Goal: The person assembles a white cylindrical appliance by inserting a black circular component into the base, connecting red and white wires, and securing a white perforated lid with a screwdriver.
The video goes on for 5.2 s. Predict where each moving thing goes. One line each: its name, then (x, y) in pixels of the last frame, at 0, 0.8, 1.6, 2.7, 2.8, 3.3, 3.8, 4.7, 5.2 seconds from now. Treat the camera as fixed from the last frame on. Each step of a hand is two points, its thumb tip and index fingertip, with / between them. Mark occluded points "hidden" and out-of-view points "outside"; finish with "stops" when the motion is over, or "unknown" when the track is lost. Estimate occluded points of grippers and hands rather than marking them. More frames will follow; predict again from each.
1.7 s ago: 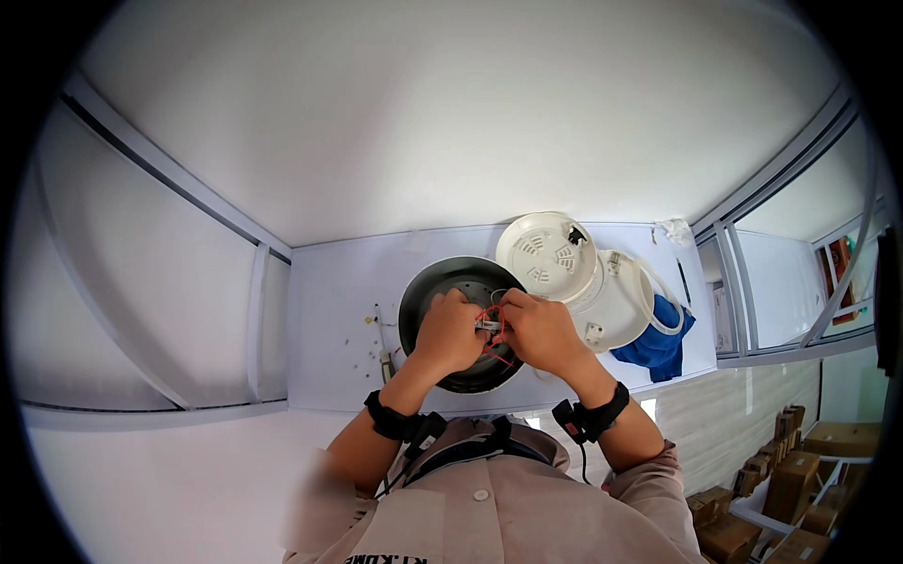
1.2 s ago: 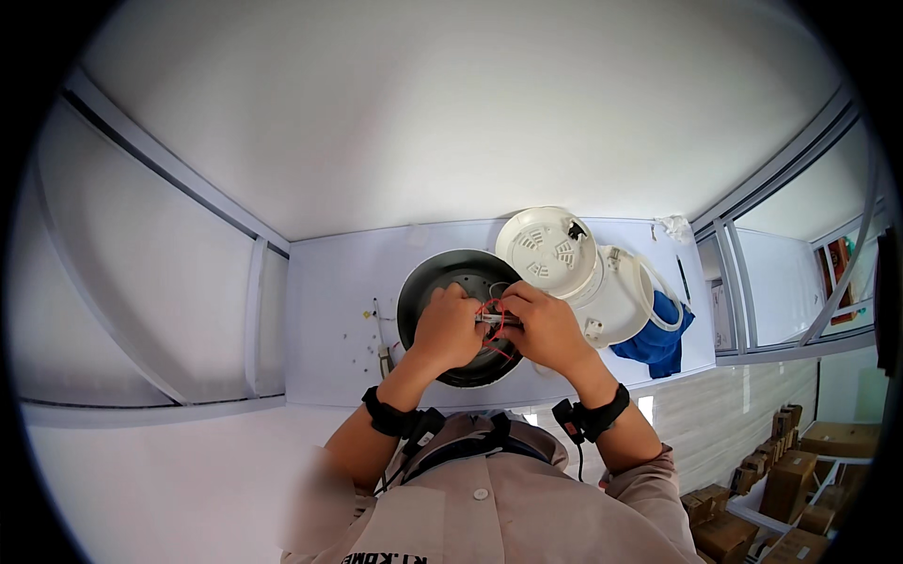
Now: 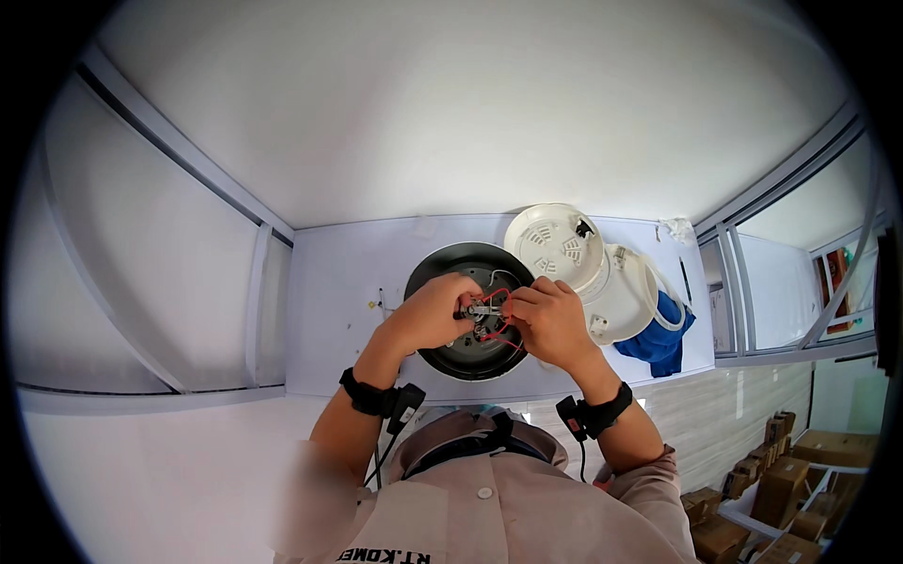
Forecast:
left hand: (469, 322)/(474, 296) (474, 314)/(468, 308) (483, 311)/(467, 303) (469, 313)/(463, 312) (469, 313)/(463, 312) (472, 307)/(465, 306) (466, 313)/(467, 306) (483, 319)/(481, 310) (482, 316)/(477, 309)

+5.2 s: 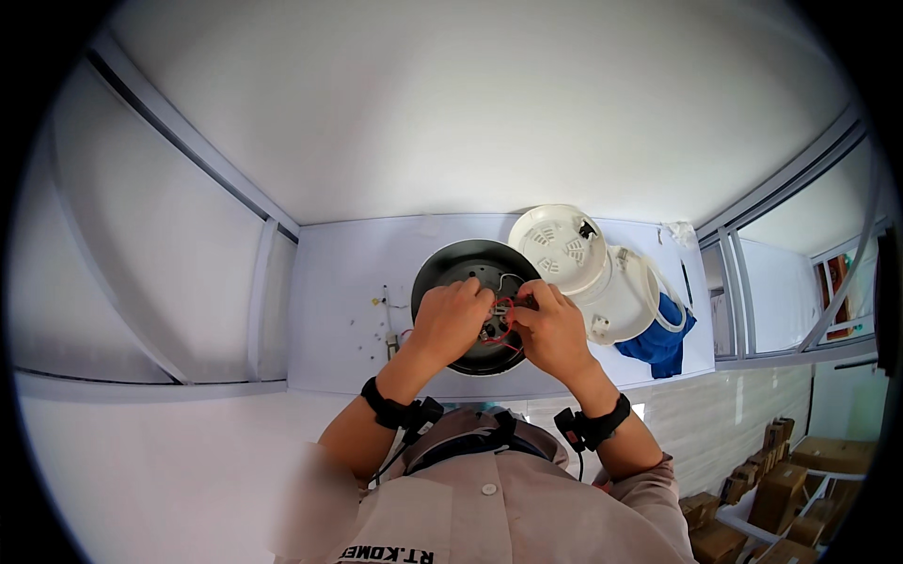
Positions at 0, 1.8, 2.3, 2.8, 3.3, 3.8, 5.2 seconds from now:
left hand: (486, 314)/(481, 307) (473, 317)/(476, 309) (472, 319)/(474, 311) (466, 318)/(465, 299) (404, 330)/(392, 317) (405, 336)/(393, 325) (451, 336)/(439, 319)
right hand: (517, 324)/(514, 322) (509, 318)/(509, 311) (531, 323)/(529, 302) (549, 324)/(554, 305) (544, 317)/(540, 308) (545, 304)/(529, 305) (541, 291)/(518, 297)

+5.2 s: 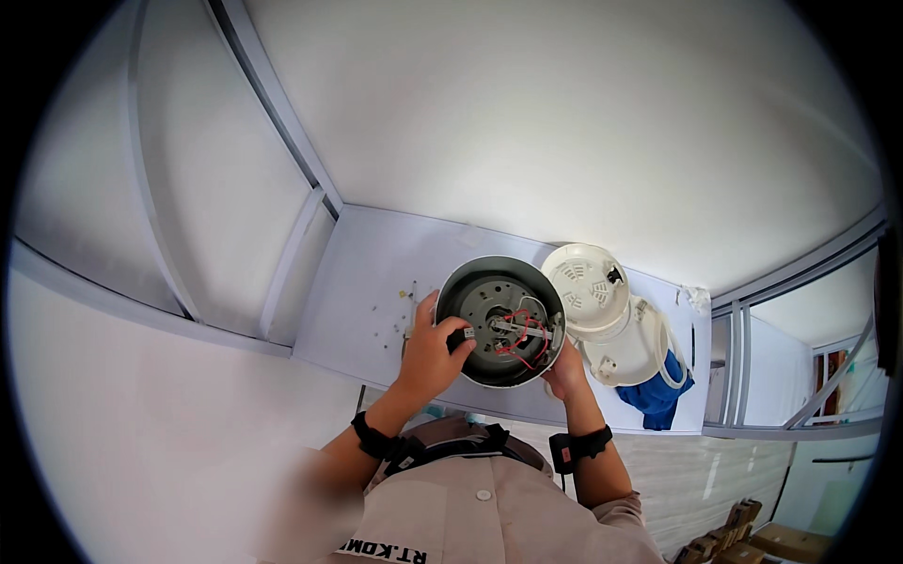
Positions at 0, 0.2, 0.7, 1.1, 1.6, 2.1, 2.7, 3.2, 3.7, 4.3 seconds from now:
white perforated round lid: (584, 286) (584, 286) (584, 286) (584, 286) (579, 285) (606, 272) (541, 294) (461, 330) (451, 346) (440, 343)
left hand: (470, 344)/(464, 325) (471, 342)/(464, 324) (469, 343)/(464, 325) (465, 343)/(459, 328) (463, 342)/(456, 325) (464, 342)/(459, 324) (456, 320)/(450, 285) (400, 326)/(415, 307) (383, 341)/(403, 324) (367, 329)/(407, 321)
right hand: (560, 322)/(537, 323) (560, 322)/(536, 324) (557, 323)/(536, 323) (568, 328)/(564, 332) (596, 316)/(607, 323) (626, 321)/(630, 312) (597, 339)/(596, 319) (550, 335)/(553, 320) (509, 333)/(519, 306) (523, 316)/(528, 301)

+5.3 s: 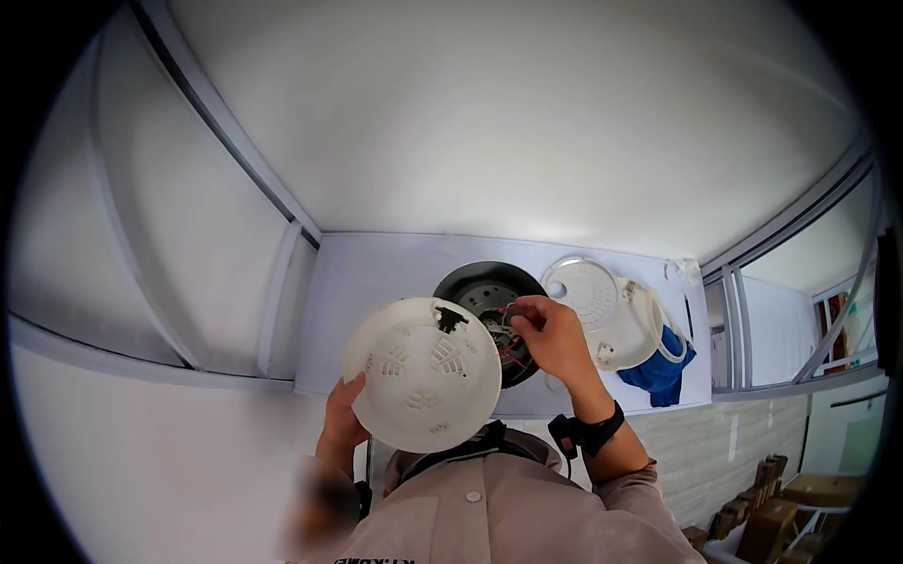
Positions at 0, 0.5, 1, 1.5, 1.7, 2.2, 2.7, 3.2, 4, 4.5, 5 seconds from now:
white perforated round lid: (422, 374) (437, 379) (406, 365) (414, 376) (415, 380) (401, 378) (401, 379) (403, 380) (392, 369) (326, 339) (339, 357)
red wires: (509, 336) (521, 341) (516, 362) (517, 358) (517, 360) (522, 361) (527, 367) (528, 369) (527, 366) (523, 363) (518, 361)
left hand: (357, 372)/(387, 357) (380, 379)/(396, 360) (345, 367)/(367, 347) (356, 377)/(378, 356) (356, 381)/(378, 360) (337, 380)/(367, 365) (336, 380)/(366, 365) (339, 379)/(368, 365) (330, 375)/(358, 358) (287, 361)/(302, 343) (300, 375)/(314, 362)
right hand: (515, 319)/(518, 304) (528, 343)/(517, 325) (542, 355)/(540, 359) (537, 349)/(553, 356) (538, 343)/(550, 347) (546, 355)/(553, 354) (556, 379)/(562, 382) (555, 380)/(562, 381) (549, 363)/(550, 360) (546, 359)/(547, 356) (536, 351)/(538, 349)

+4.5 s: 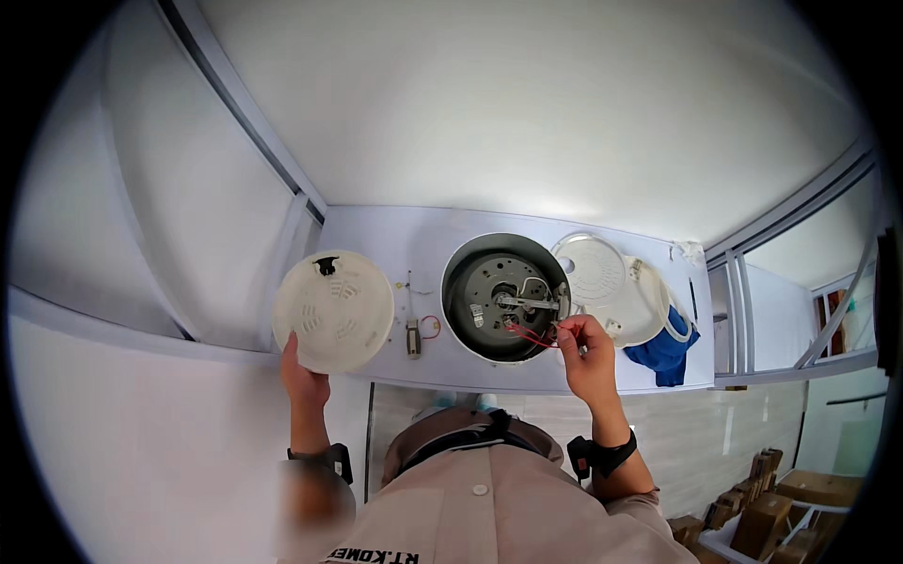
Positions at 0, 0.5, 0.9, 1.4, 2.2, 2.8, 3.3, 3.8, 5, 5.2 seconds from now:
white perforated round lid: (333, 312) (346, 331) (370, 326) (383, 321) (394, 333) (392, 331) (425, 341) (452, 346) stops
red wires: (536, 336) (532, 333) (535, 333) (537, 334) (531, 334) (540, 328) (527, 332) (523, 328) (525, 316) (524, 318)
left hand: (292, 333)/(308, 316) (305, 349)/(319, 336) (326, 343)/(338, 327) (323, 337)/(346, 315) (330, 344)/(355, 325) (330, 342)/(359, 323) (364, 349)/(381, 326) (412, 364)/(408, 324) (429, 372)/(421, 322) (417, 360)/(416, 326)
right hand: (560, 331)/(561, 328) (551, 323)/(552, 320) (558, 323)/(559, 321) (559, 323)/(560, 321) (550, 335)/(552, 327) (575, 323)/(583, 297) (545, 323)/(546, 309) (518, 332)/(522, 331) (507, 311)/(513, 313) (505, 313)/(512, 314)

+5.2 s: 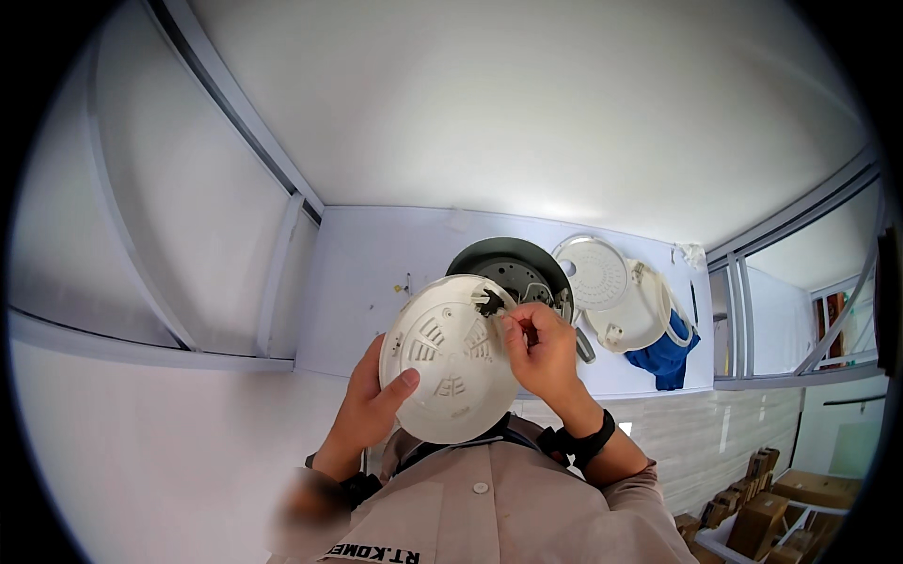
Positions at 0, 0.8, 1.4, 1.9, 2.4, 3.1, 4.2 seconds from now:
white perforated round lid: (450, 358) (452, 364) (452, 362) (452, 348) (461, 322) (464, 312) (455, 315)
red wires: (525, 324) (507, 319) hidden hidden hidden (536, 302) (543, 310)
left hand: (417, 371)/(415, 335) (399, 366)/(409, 339) (398, 365)/(412, 342) (397, 337)/(410, 322) (404, 319)/(388, 276) (390, 288)/(395, 262) (371, 320)/(359, 308)
right hand: (506, 320)/(513, 322) (498, 320)/(504, 319) (496, 317)/(499, 316) (497, 304)/(499, 300) (517, 301)/(518, 296) (531, 311)/(541, 283) (512, 368)/(520, 331)

